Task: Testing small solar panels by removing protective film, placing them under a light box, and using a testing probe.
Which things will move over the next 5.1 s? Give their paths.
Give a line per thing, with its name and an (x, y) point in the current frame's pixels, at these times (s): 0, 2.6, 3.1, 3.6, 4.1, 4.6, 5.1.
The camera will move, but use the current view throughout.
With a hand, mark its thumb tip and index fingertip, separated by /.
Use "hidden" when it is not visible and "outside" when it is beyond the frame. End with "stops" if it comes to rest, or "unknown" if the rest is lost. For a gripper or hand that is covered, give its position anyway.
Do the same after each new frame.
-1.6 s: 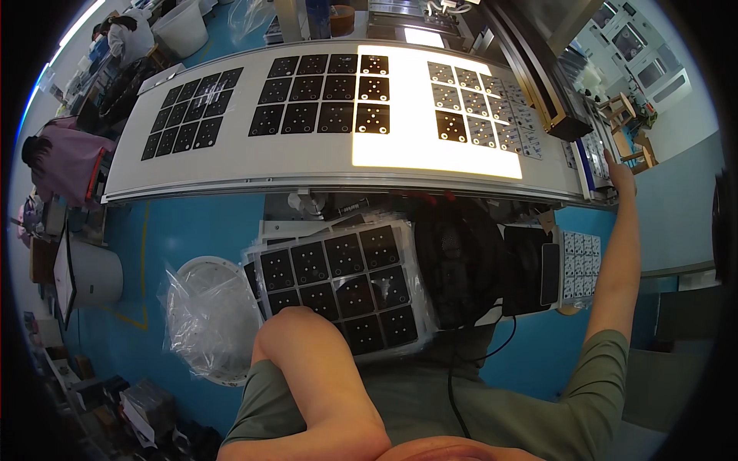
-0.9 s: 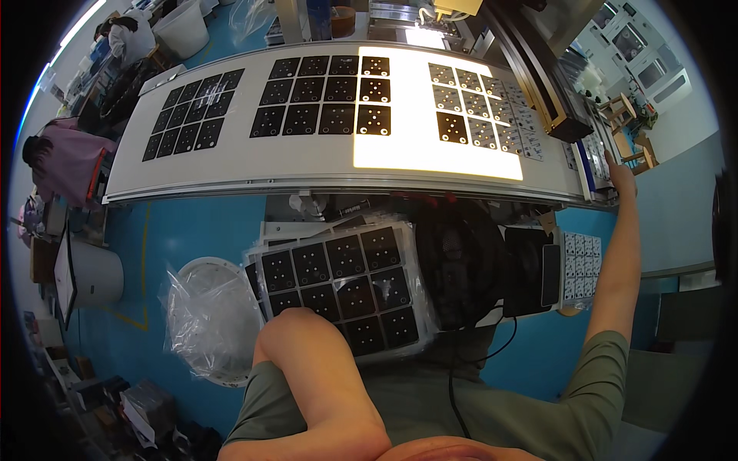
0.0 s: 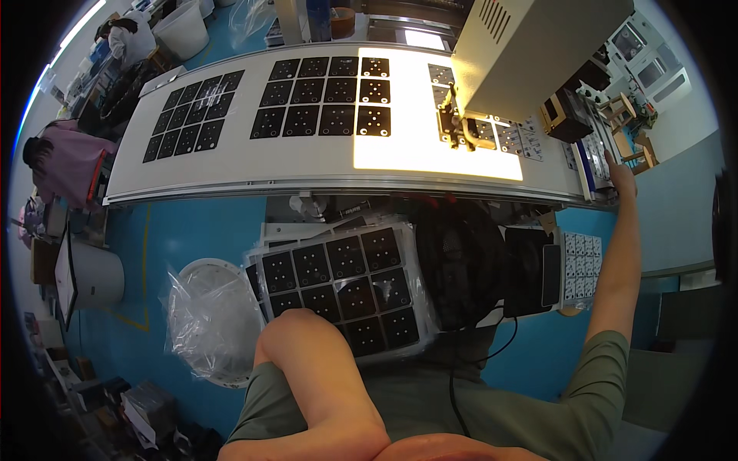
clear patterned backing sheet: (530, 138) (623, 149) (672, 236) (594, 269) (579, 265) (581, 270) (582, 283)
right hand: (609, 150)/(621, 172) (646, 164)/(653, 169) (689, 219)/(690, 219) (618, 277)/(617, 276) (606, 278)/(605, 278) (607, 274)/(607, 272) (449, 337)/(445, 335)

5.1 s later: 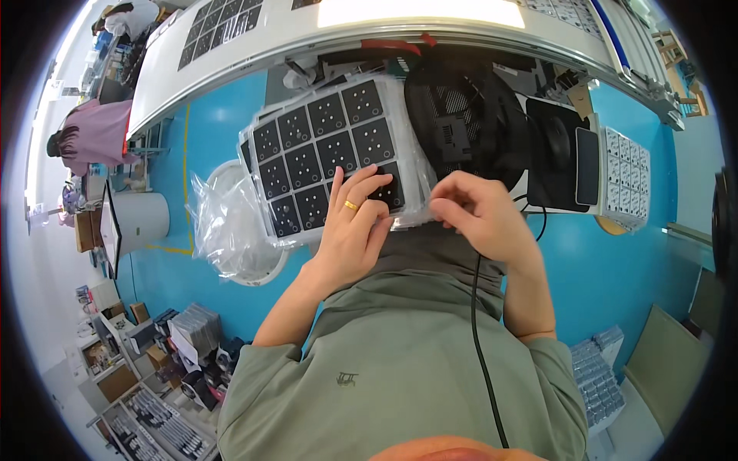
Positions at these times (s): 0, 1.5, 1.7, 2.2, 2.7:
left hand: (390, 220)/(386, 217) (408, 215)/(403, 205) (399, 211)/(399, 209) (396, 211)/(394, 210) (399, 221)/(398, 203)
right hand: (445, 204)/(442, 203) (423, 214)/(420, 218) (423, 214)/(422, 216) (422, 223)/(419, 216) (422, 219)/(416, 217)

